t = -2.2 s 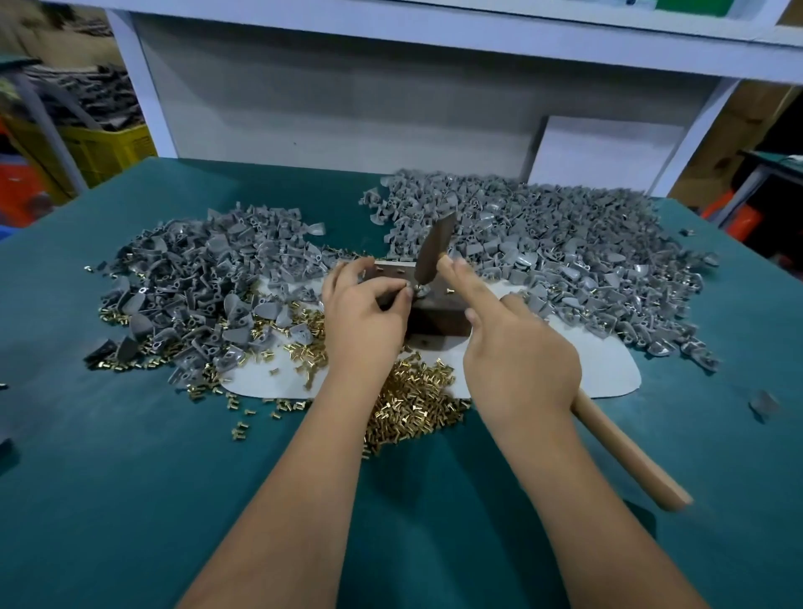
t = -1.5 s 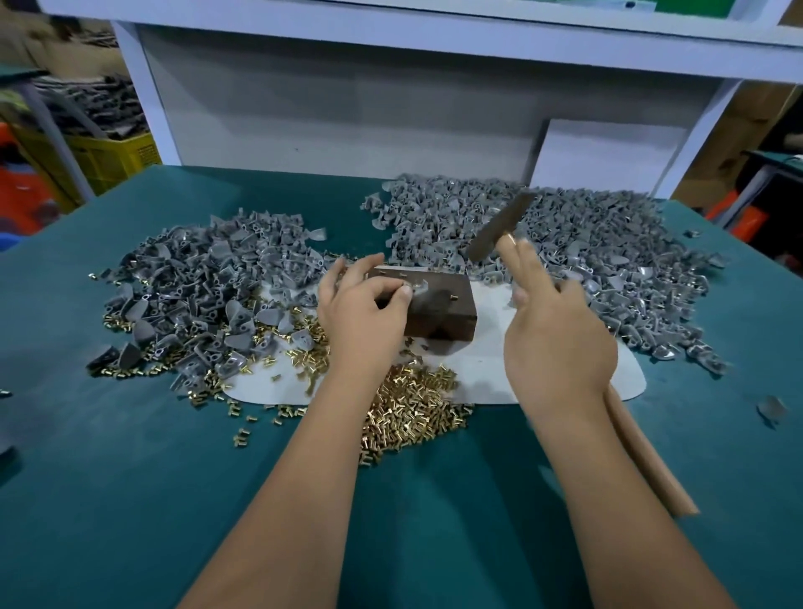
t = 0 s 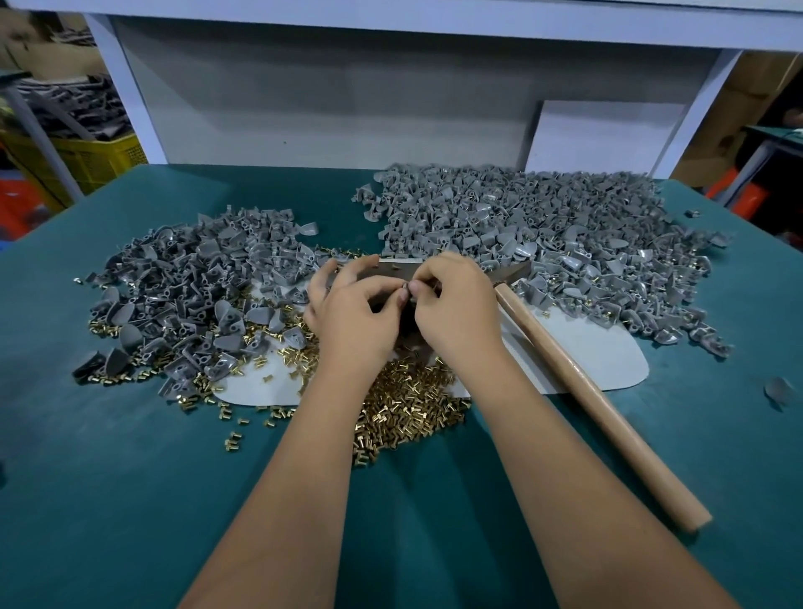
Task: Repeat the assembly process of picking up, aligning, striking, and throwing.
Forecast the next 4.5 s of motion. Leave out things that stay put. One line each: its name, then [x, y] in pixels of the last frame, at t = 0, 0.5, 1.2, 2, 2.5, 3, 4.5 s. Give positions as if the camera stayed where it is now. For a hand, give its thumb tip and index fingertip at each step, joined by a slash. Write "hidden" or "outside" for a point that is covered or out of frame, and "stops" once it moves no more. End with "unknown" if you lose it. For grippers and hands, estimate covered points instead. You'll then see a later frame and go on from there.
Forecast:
hammer with wooden handle: [577, 380] [574, 372] [575, 335] [568, 326] [573, 362] [576, 379] [576, 379]
left hand: [401, 284]/[411, 281] [404, 282]/[409, 285] [406, 285]/[407, 284] [405, 282]/[409, 286] [399, 282]/[409, 293] [399, 281]/[408, 285] [273, 263]/[288, 245]
right hand: [418, 280]/[415, 293] [511, 306]/[538, 306] [464, 257]/[472, 265] [460, 242]/[447, 229] [512, 276]/[520, 292] [405, 279]/[404, 270] [333, 323]/[317, 315]

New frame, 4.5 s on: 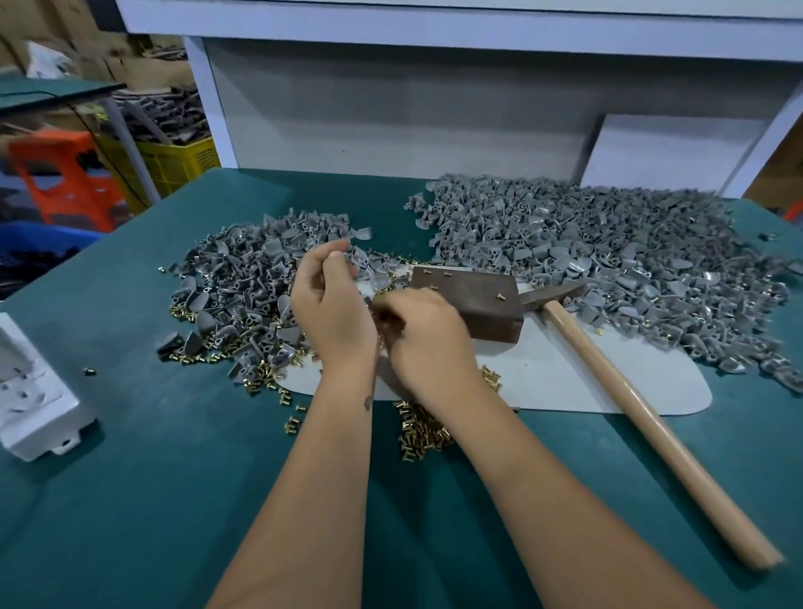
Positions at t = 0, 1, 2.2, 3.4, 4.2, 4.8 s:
left hand: [336, 264]/[352, 247] [374, 270]/[393, 245] [447, 292]/[464, 283] [444, 286]/[454, 278] [450, 290]/[456, 292] [451, 290]/[456, 292]
right hand: [387, 323]/[372, 315] [393, 358]/[399, 346] [499, 287]/[485, 275] [475, 288]/[471, 285] [461, 292]/[459, 294] [457, 291]/[459, 299]

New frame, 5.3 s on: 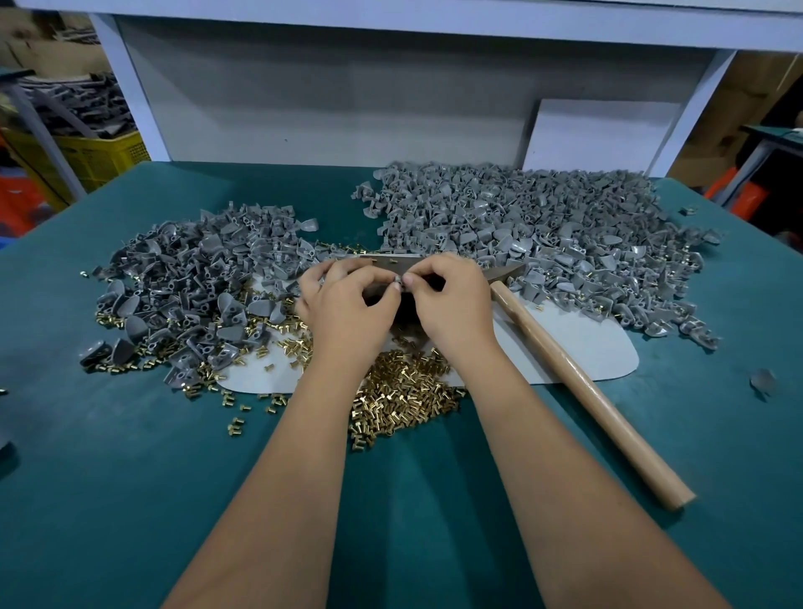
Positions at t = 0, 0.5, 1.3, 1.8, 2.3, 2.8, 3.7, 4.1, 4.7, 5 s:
hammer with wooden handle: [567, 369] [567, 369] [567, 369] [567, 369] [566, 369] [562, 323] [554, 307] [540, 333] [551, 298] [555, 344]
right hand: [407, 273]/[402, 281] [405, 268]/[400, 273] [405, 272]/[403, 279] [423, 268]/[413, 250] [508, 303]/[522, 316] [474, 248]/[486, 274] [459, 239]/[445, 206] [445, 261]/[429, 237] [495, 214]/[488, 228] [506, 266]/[509, 281]

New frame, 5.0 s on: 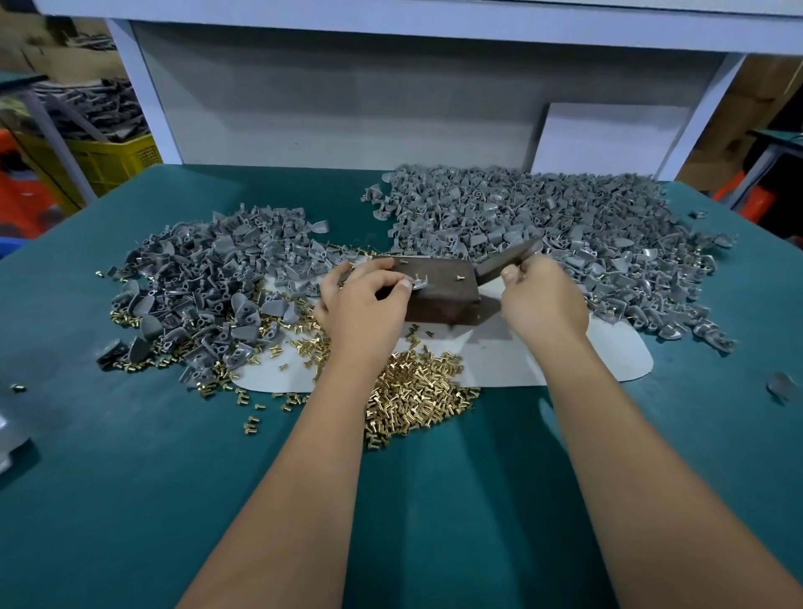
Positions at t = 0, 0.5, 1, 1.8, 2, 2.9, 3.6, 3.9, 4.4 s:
hammer with wooden handle: [571, 345] [575, 373] stops
small grey plastic clip: [418, 283] [418, 262] [429, 262] [431, 267] [430, 274] [422, 284] [420, 287] [421, 287] [429, 286]
left hand: [405, 275]/[413, 281] [407, 260]/[414, 264] [413, 269]/[418, 247] [416, 276]/[420, 257] [415, 274]/[420, 256] [409, 278]/[416, 275] [417, 281]/[421, 278] [417, 282]/[423, 277] [422, 282]/[424, 286]
right hand: [518, 267]/[521, 283] [442, 271]/[434, 249] [437, 269]/[438, 257] [441, 277]/[438, 263] [435, 285]/[434, 273] [432, 275]/[429, 271] [432, 275]/[431, 291] [436, 277]/[431, 289] [505, 311]/[532, 304]

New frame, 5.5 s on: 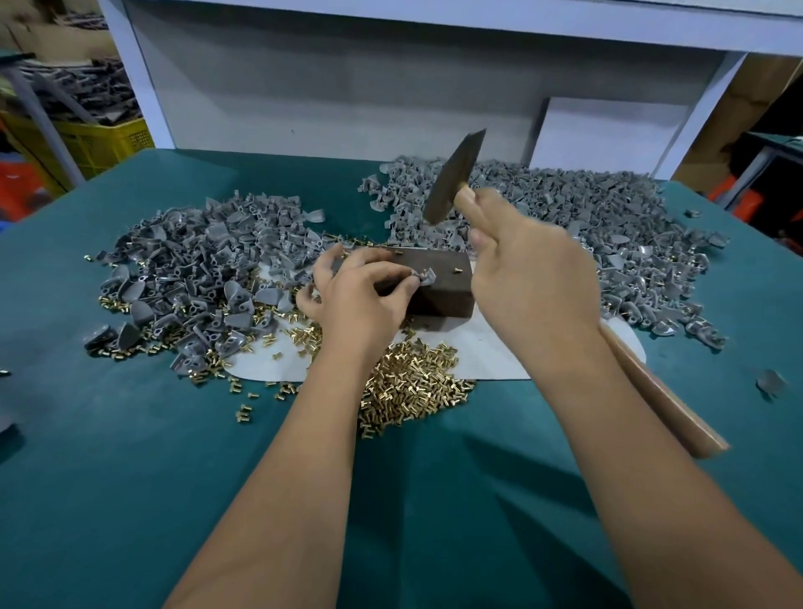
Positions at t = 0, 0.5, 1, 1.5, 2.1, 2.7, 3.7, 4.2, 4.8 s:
hammer with wooden handle: [571, 299] [577, 316] [573, 367] stops
small grey plastic clip: hidden hidden hidden hidden hidden [373, 288] [401, 270] [401, 265] [415, 269]
left hand: [415, 271]/[413, 275] [412, 272]/[417, 280] [412, 270]/[422, 277] [348, 268]/[364, 238] [229, 277]/[234, 238] [327, 300]/[345, 279] [387, 274]/[406, 264] [405, 262]/[400, 244] [407, 256]/[416, 269]
right hand: [483, 232]/[477, 197] [526, 236]/[523, 251] [475, 249]/[465, 244] [486, 221]/[519, 179] [299, 335]/[282, 308] [379, 302]/[369, 295] [426, 264]/[428, 249] [433, 269]/[427, 257] [419, 271]/[417, 238]

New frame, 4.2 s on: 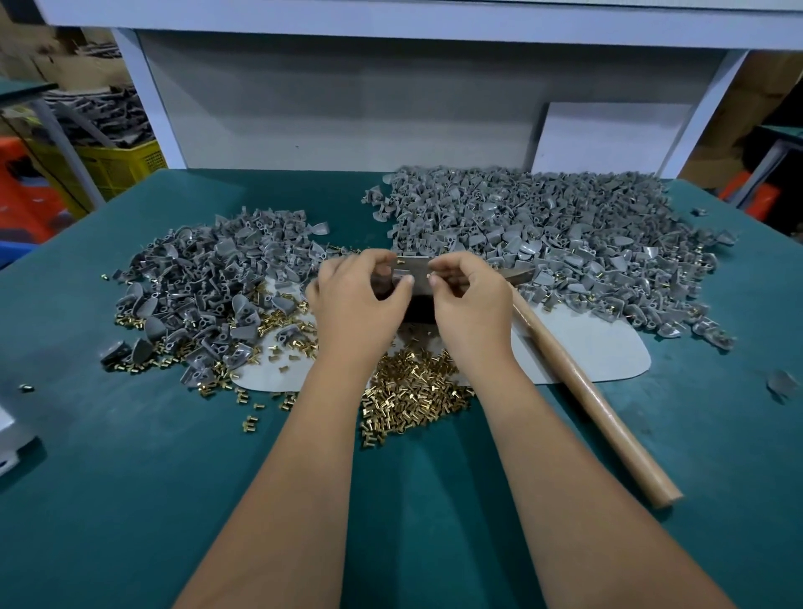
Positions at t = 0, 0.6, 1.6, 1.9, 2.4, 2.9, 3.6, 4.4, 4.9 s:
small grey plastic clip: [401, 275] [414, 278] [413, 286] [413, 289] [418, 281] stops
left hand: [405, 272]/[399, 255] [407, 266]/[415, 278] [412, 278]/[417, 285] [412, 281]/[412, 284] [404, 275]/[407, 272] [406, 277]/[409, 273] [410, 273]/[412, 274] stops
right hand: [433, 278]/[426, 267] [419, 280]/[415, 249] [418, 282]/[413, 282] [421, 280]/[416, 287] [437, 259]/[418, 255] [419, 267]/[414, 273] [425, 273]/[420, 281] [436, 257]/[423, 267] [423, 273]/[419, 279]

